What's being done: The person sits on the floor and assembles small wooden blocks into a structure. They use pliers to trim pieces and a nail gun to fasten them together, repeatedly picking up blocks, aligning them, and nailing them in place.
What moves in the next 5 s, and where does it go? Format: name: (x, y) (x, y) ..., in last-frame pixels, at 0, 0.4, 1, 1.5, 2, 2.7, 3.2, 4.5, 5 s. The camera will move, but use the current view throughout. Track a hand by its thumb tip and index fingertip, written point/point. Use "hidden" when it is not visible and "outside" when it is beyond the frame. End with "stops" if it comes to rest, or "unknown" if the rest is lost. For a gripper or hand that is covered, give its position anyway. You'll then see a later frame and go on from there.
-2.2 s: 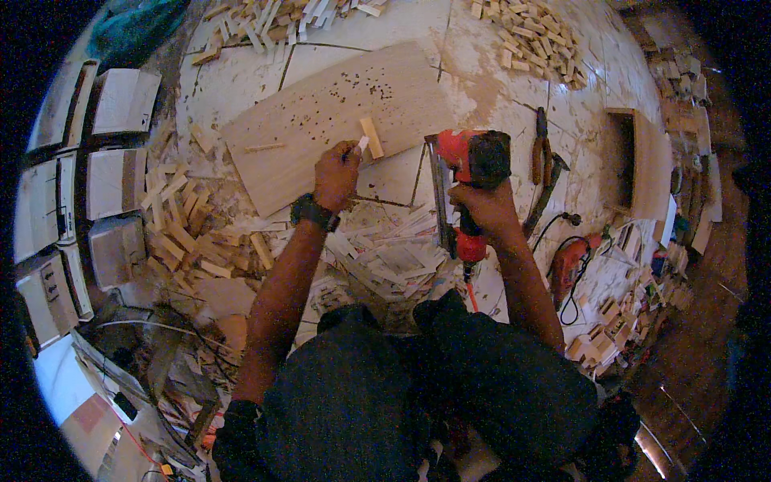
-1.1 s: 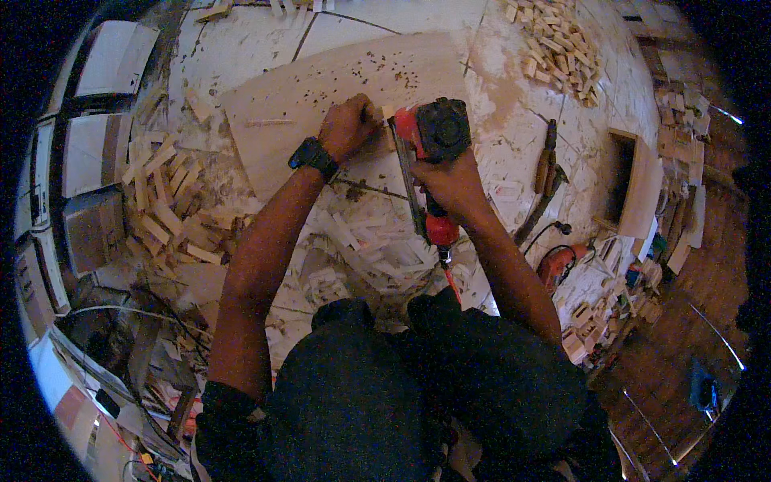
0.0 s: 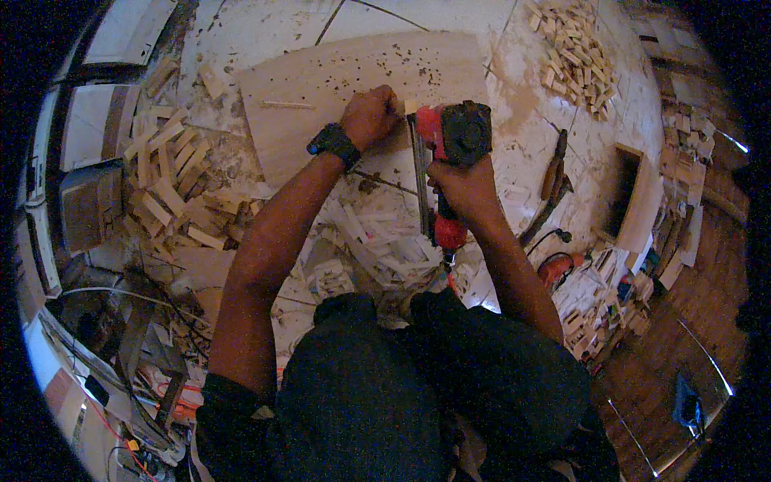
red and black nail gun: (451, 161) (446, 159) (511, 170) (492, 183) (493, 185) (495, 186) (478, 175) (440, 153) (482, 155)
pale wooden block: (411, 119) (411, 119) (411, 119) (411, 119) (411, 119) (411, 119) (411, 119) (411, 119) (409, 103)
thin white strip: hidden (394, 114) (389, 107) (381, 99) (384, 98) stops
thin white strip: hidden hidden hidden hidden hidden (362, 127) (380, 112) (381, 110) (385, 106)
left hand: (395, 113)/(389, 106) (392, 116)/(383, 105) (385, 93)/(375, 84) (360, 95)/(350, 96) (359, 129)/(348, 113) (358, 136)/(353, 130) (376, 116)/(352, 103) (383, 112)/(354, 96) (380, 107)/(363, 96)
right hand: (432, 164)/(438, 151) (426, 164)/(431, 147) (490, 174)/(499, 160) (478, 189)/(487, 170) (479, 189)/(491, 170) (480, 192)/(489, 174) (461, 184)/(470, 166) (422, 160)/(424, 129) (460, 158)/(469, 141)

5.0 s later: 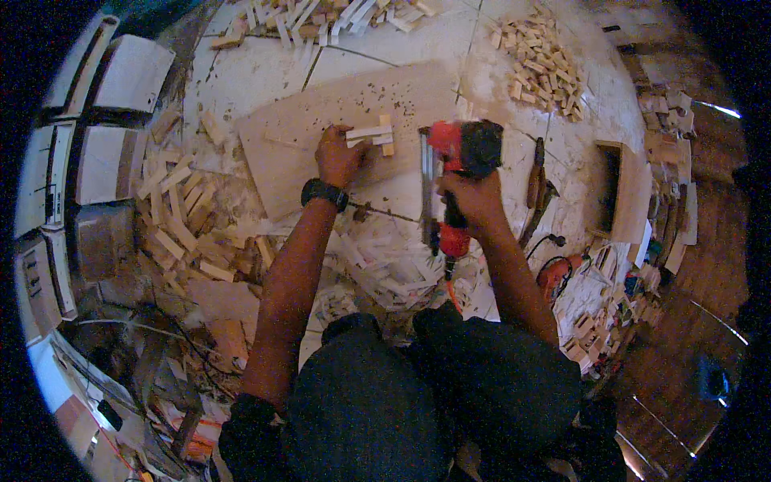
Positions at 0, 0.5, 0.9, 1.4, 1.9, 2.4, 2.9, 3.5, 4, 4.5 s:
red and black nail gun: (459, 172) (536, 206) (541, 232) (537, 226) (539, 231) (527, 235) (514, 232) (513, 228) (509, 216) (480, 187)
pale wooden block: hidden hidden hidden (322, 187) (395, 148) stops
thin white strip: hidden hidden hidden hidden hidden hidden (419, 236) (396, 220) (378, 187) (380, 153)
left hand: (365, 142)/(349, 134) (344, 42)/(338, 36) (266, 245)/(248, 225) (318, 187)/(300, 173) (386, 145)/(372, 128) (409, 252)/(403, 241) (408, 251)/(404, 242) (398, 230)/(391, 220) (387, 192)/(377, 187) (379, 167)/(379, 169)
right hand: (439, 178)/(445, 161) (526, 205)/(535, 188) (532, 231)/(543, 221) (525, 229)/(532, 222) (525, 238)/(534, 225) (514, 240)/(521, 228) (502, 244)/(509, 230) (500, 239)/(508, 223) (496, 228)/(503, 210) (467, 199)/(474, 177)

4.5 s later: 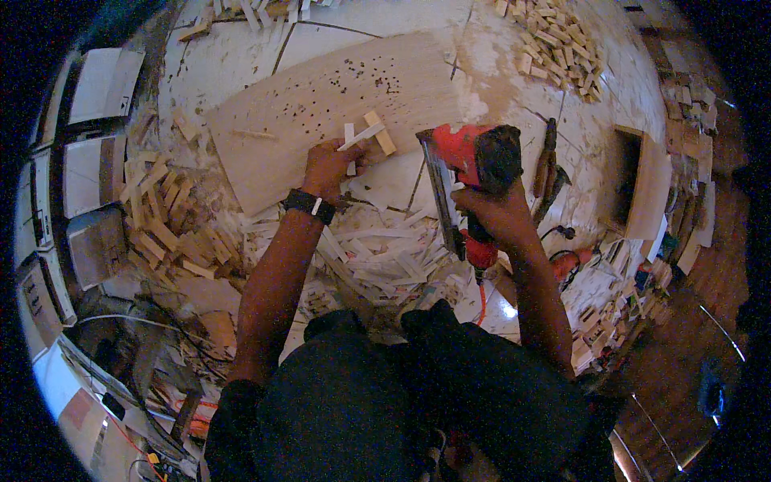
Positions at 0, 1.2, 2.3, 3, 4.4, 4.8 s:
red and black nail gun: (472, 178) (422, 160) (483, 184) (440, 186) (431, 177) (468, 173)
thin white strip: (349, 147) (353, 142) (321, 166) (371, 148) (371, 144) (371, 139)
left hand: (363, 151)/(363, 153) (369, 144)/(368, 150) (326, 179)/(325, 166) (368, 157)/(343, 147) (369, 150)/(338, 134) (366, 145)/(342, 133)
right hand: (456, 193)/(466, 167) (408, 174)/(407, 150) (463, 195)/(472, 178) (426, 202)/(430, 174) (417, 187)/(417, 160) (447, 184)/(454, 163)

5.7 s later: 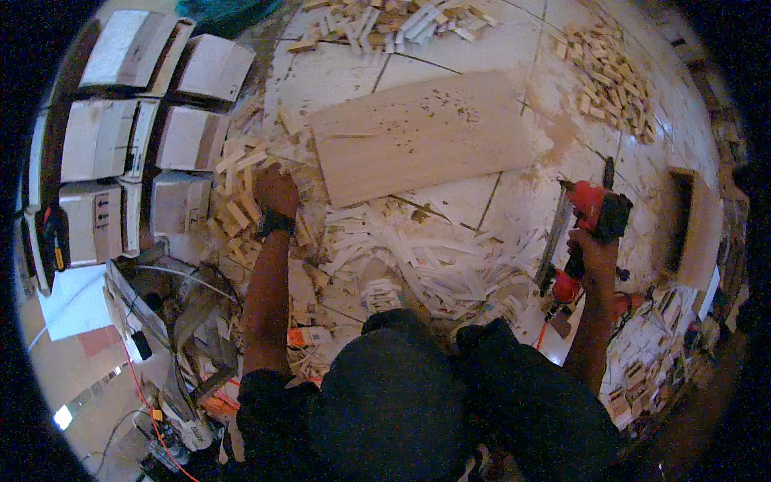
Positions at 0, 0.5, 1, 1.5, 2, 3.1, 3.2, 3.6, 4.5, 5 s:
red and black nail gun: (587, 231) (581, 234) (578, 233) (578, 228) (574, 229) (576, 235) (576, 237) (571, 235) (554, 221) (511, 195)
wooden block with dark knot: hidden hidden hidden hidden (423, 146) (451, 152) stops
thin white strip: hidden hidden hidden hidden hidden hidden hidden (435, 207) (446, 157) (446, 155)
left hand: (291, 171)/(281, 162) (305, 133)/(286, 139) (302, 115)/(292, 125) (257, 122)/(250, 116) (415, 151)/(414, 136) (433, 183)/(431, 172) (432, 207)/(439, 197) (429, 204)/(427, 196) (441, 161)/(437, 168) (444, 157)/(437, 161)
right hand: (572, 232)/(583, 220) (565, 237)/(577, 223) (561, 237)/(572, 216) (564, 234)/(576, 220) (558, 236)/(568, 221) (559, 241)/(569, 229) (560, 241)/(568, 230) (556, 241)/(564, 230) (540, 231)/(548, 216) (498, 205)/(502, 178)

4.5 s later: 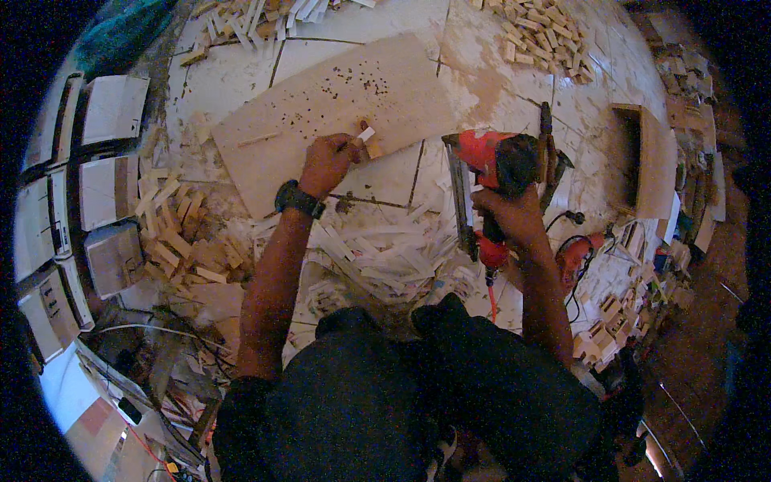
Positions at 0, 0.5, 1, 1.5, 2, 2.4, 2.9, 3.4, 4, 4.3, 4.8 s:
red and black nail gun: (492, 183) (436, 168) (409, 160) (406, 163) (478, 157) (503, 175) (476, 178) (425, 169) (411, 156) (407, 155) (466, 154)
thin white strip: (359, 139) (358, 135) (357, 137) (355, 137) (357, 131) (342, 128) stops
thin white strip: hidden hidden hidden hidden hidden hidden (357, 157) (356, 139) (358, 135) (356, 136) (361, 130)
left hand: (356, 142)/(354, 150) (359, 137)/(354, 142) (360, 137)/(358, 141) (361, 136)/(356, 144) (360, 132)/(354, 139) (376, 219)/(377, 205) (357, 170)/(352, 173) (351, 149)/(343, 159) (358, 143)/(350, 152) (356, 141)/(351, 154) (351, 141)/(346, 145)
right hand: (477, 198)/(484, 179) (423, 181)/(422, 151) (387, 155)/(388, 140) (389, 177)/(385, 147) (456, 168)/(463, 152) (485, 178)/(494, 159) (458, 186)/(467, 164) (409, 180)/(415, 156) (393, 169)/(396, 144) (392, 169)/(392, 146) (445, 164)/(452, 144)

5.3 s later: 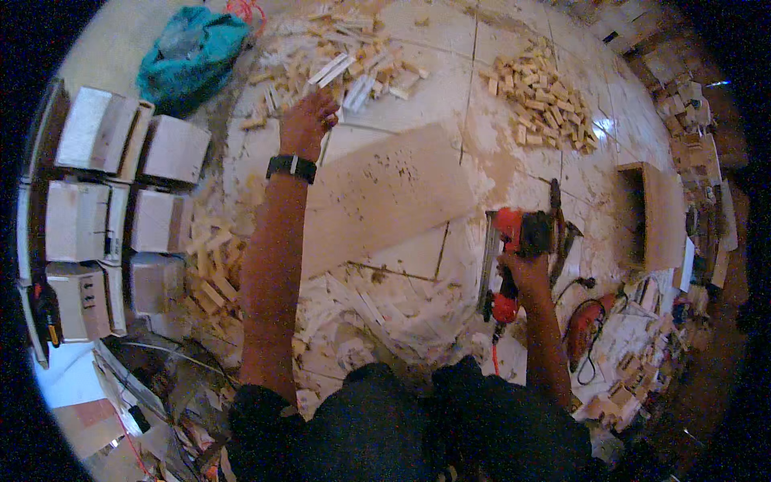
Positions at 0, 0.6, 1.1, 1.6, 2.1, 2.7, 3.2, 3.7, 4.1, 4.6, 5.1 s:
red and black nail gun: (516, 251) (519, 255) (524, 261) (526, 263) (533, 260) (530, 261) (525, 262) (528, 262) (527, 262) (501, 249) (451, 238)
pale wooden block: hidden hidden hidden hidden hidden (222, 285) (286, 263) (351, 228) (351, 228) (351, 228) hidden
left hand: (322, 108)/(329, 108) (274, 297)/(253, 276) (263, 255)/(254, 246) (409, 208)/(388, 200) (312, 266)/(309, 257) (242, 305)/(243, 288) (292, 264)/(276, 255) (385, 292)/(386, 281) (389, 310)/(392, 302) (387, 217)/(386, 222) (384, 216)/(384, 217)
right hand: (501, 256)/(510, 245) (507, 261)/(516, 245) (511, 267)/(520, 248) (512, 268)/(522, 251) (517, 266)/(523, 249) (518, 267)/(527, 245) (514, 265)/(521, 245) (516, 269)/(524, 248) (511, 273)/(519, 253) (487, 259)/(494, 243) (440, 248)/(441, 227)

